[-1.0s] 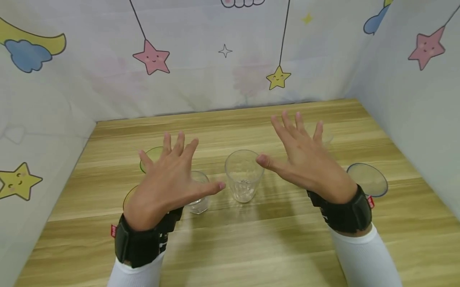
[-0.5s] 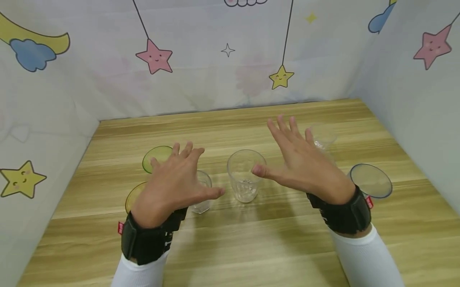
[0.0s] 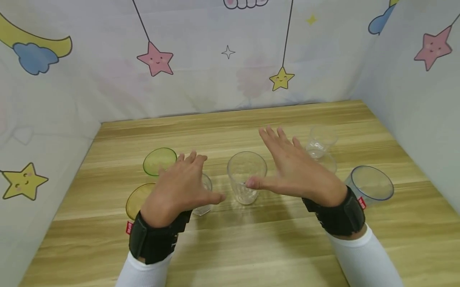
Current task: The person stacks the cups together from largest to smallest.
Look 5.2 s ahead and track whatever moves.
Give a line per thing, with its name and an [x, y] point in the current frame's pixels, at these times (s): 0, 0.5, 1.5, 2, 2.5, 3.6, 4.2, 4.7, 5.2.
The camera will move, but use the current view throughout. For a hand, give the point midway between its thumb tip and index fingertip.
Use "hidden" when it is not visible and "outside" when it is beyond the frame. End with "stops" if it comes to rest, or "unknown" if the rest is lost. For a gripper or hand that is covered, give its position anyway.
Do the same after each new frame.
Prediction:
small clear plastic cup: [201, 197] [201, 197] [204, 188] [206, 174] [207, 163] [218, 155] [236, 160] [246, 163] [253, 162]
left hand: [210, 176] [209, 183] [206, 178] [211, 165] [208, 155] [212, 146] [236, 151] [248, 154] [254, 154]
right hand: [249, 154] [242, 163] [241, 169] [242, 168] [242, 168] [238, 168] [236, 170] [239, 171] [245, 169]

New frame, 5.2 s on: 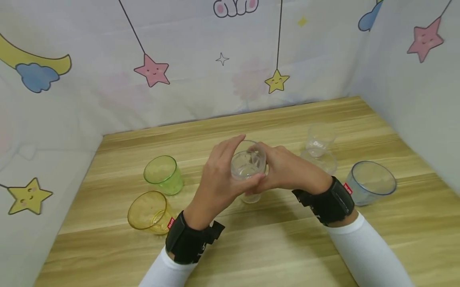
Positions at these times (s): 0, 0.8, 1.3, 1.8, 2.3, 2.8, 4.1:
clear faceted plastic cup: [316, 166] [316, 166] [316, 166] [316, 166] [316, 166] [308, 170] [293, 149]
right hand: [243, 172] [252, 167] [272, 156] [284, 157] [296, 161] [298, 165] [287, 135]

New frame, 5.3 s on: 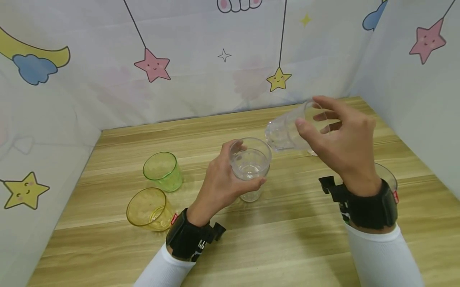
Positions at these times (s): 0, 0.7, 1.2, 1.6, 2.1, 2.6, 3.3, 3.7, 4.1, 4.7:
clear faceted plastic cup: [298, 129] [286, 132] [269, 142] [260, 147] [253, 148] stops
right hand: [301, 110] [291, 117] [267, 129] [252, 139] [242, 147] [240, 147] [252, 148] [262, 151] [275, 153] [300, 158]

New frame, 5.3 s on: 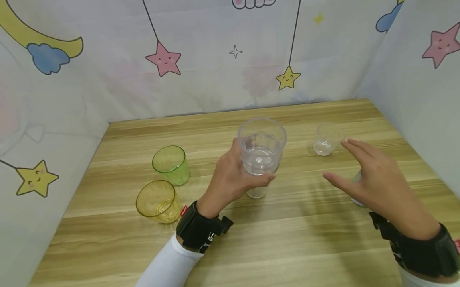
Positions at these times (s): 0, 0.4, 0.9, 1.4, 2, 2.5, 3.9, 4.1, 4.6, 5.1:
blue translucent cup: [365, 187] [365, 187] [365, 187] [365, 187] [360, 187] [350, 183] [306, 170] [298, 170] hidden [300, 145]
right hand: [328, 161] [335, 161] [347, 166] [349, 169] [353, 172] [347, 164] [326, 142] [325, 140] [321, 129] [317, 120]

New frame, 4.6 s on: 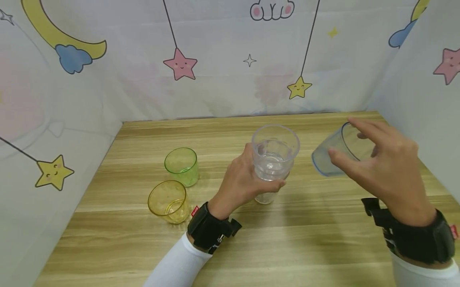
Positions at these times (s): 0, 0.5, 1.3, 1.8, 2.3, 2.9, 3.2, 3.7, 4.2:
blue translucent cup: [344, 150] [341, 143] [340, 131] [337, 129] [333, 128] [326, 126] [318, 125] [296, 132] [292, 134]
right hand: [335, 137] [332, 128] [338, 116] [340, 114] [335, 113] [328, 114] [320, 115] [291, 125] [280, 128]

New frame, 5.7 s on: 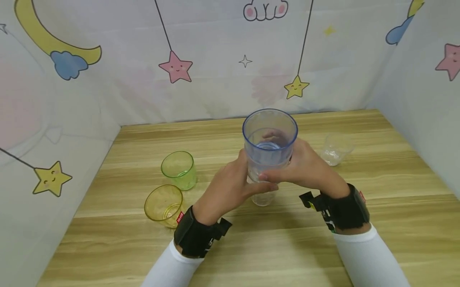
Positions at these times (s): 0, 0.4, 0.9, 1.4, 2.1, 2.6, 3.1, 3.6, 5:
left hand: [264, 163] [259, 165] [250, 174] [235, 176] [214, 166] [200, 169] [192, 180] [182, 185] [182, 203]

